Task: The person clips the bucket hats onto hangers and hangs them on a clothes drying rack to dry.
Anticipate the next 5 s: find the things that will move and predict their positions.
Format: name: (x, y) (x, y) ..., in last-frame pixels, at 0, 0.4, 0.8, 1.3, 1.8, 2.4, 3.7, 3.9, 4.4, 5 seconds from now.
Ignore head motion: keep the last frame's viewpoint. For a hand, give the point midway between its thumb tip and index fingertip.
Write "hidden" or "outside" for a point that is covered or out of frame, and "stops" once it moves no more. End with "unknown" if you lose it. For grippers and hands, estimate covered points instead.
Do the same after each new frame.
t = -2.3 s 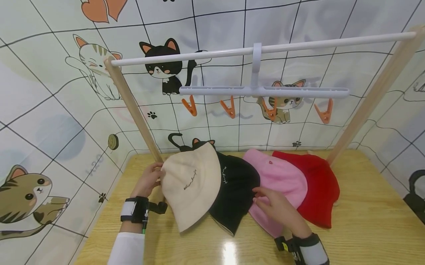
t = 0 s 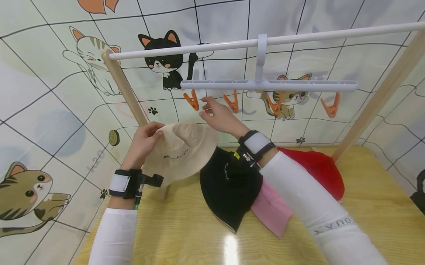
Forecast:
pale blue hanger with orange clips: (260, 85) (260, 86) (259, 86) (259, 86) (250, 87) (246, 89) (245, 89) (245, 89) (246, 84) (238, 86)
left hand: (167, 130) (166, 128) (168, 128) (173, 128) (177, 126) (179, 125) (174, 120) (174, 120) (172, 122) (169, 124)
right hand: (203, 107) (193, 94) (190, 90) (187, 93) (180, 97) (177, 102) (181, 104) (181, 104) (185, 106) (200, 120)

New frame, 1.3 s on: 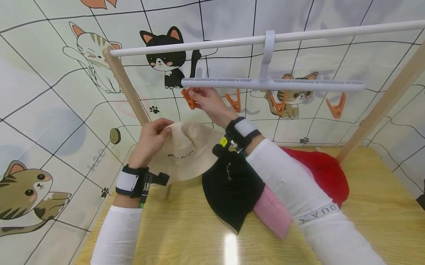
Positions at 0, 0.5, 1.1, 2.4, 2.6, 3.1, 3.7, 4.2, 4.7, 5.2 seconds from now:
pale blue hanger with orange clips: (264, 85) (255, 86) (250, 88) (249, 88) (250, 88) (251, 83) (243, 85) (243, 85) (235, 84) (236, 85)
left hand: (175, 127) (180, 125) (181, 124) (176, 119) (176, 119) (174, 121) (171, 123) (165, 123) stops
right hand: (190, 91) (183, 96) (180, 100) (183, 103) (183, 103) (187, 105) (203, 119) (217, 123) (216, 110) (209, 103)

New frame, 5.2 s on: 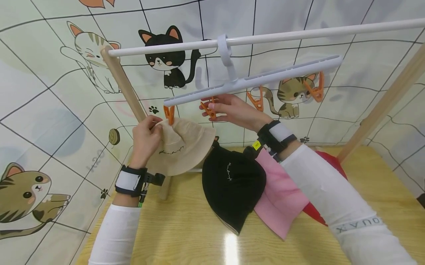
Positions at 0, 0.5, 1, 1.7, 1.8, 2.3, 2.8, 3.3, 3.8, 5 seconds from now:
cream bucket hat: (179, 147) (181, 148) (185, 151) (191, 154) (191, 154) (186, 152) stops
pale blue hanger with orange clips: (236, 85) (234, 85) (231, 83) (227, 83) stops
left hand: (163, 124) (165, 126) (168, 129) (171, 130) (175, 131) (205, 144) (222, 161) (237, 182) (254, 186) (253, 190)

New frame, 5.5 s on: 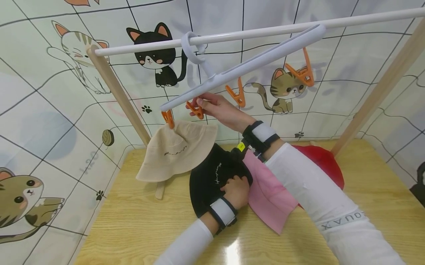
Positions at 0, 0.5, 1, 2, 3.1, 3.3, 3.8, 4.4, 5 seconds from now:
black bucket hat: (216, 179) (215, 176) (214, 170) (223, 159) (211, 153) (211, 151) (209, 145) (207, 142) (208, 141)
left hand: (246, 187) (244, 186) (239, 181) (216, 160) (201, 136) (200, 132) (200, 123) (197, 119) (195, 120)
right hand: (197, 103) (198, 102) (198, 101) (199, 101) (201, 102) (201, 101) (204, 99) (202, 99) (207, 102)

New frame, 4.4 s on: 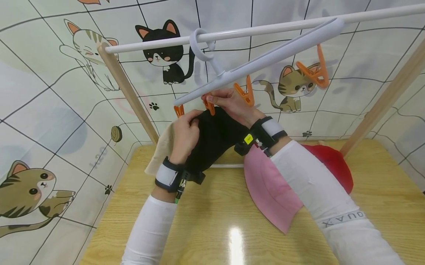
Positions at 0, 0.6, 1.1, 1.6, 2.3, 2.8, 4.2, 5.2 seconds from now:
pink bucket hat: (276, 189) (276, 189) (276, 189) (276, 189) (276, 189) (285, 181) (264, 178) (245, 175)
left hand: (203, 116) (202, 117) (201, 119) (200, 116) (240, 148) (276, 182) (276, 209) (253, 201)
right hand: (209, 97) (214, 100) (245, 88) (246, 74) (244, 75) (243, 77) stops

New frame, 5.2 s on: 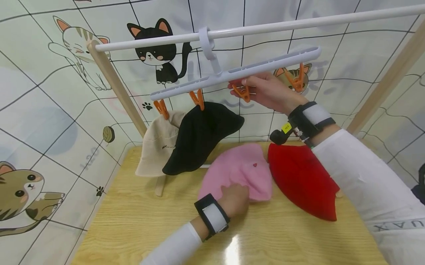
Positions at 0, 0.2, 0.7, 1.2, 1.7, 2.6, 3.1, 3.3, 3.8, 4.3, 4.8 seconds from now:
pink bucket hat: (238, 174) (235, 173) (235, 164) (240, 157) (238, 149) (242, 137) (241, 135) (242, 132) (242, 130) (245, 130) (248, 131)
left hand: (246, 201) (242, 198) (241, 174) (239, 161) (232, 143) (234, 119) (233, 113) stops
right hand: (239, 79) (240, 79) (242, 76) (242, 78) (240, 82) (243, 79) (243, 79) (243, 79) (242, 81) (258, 91) (285, 106)

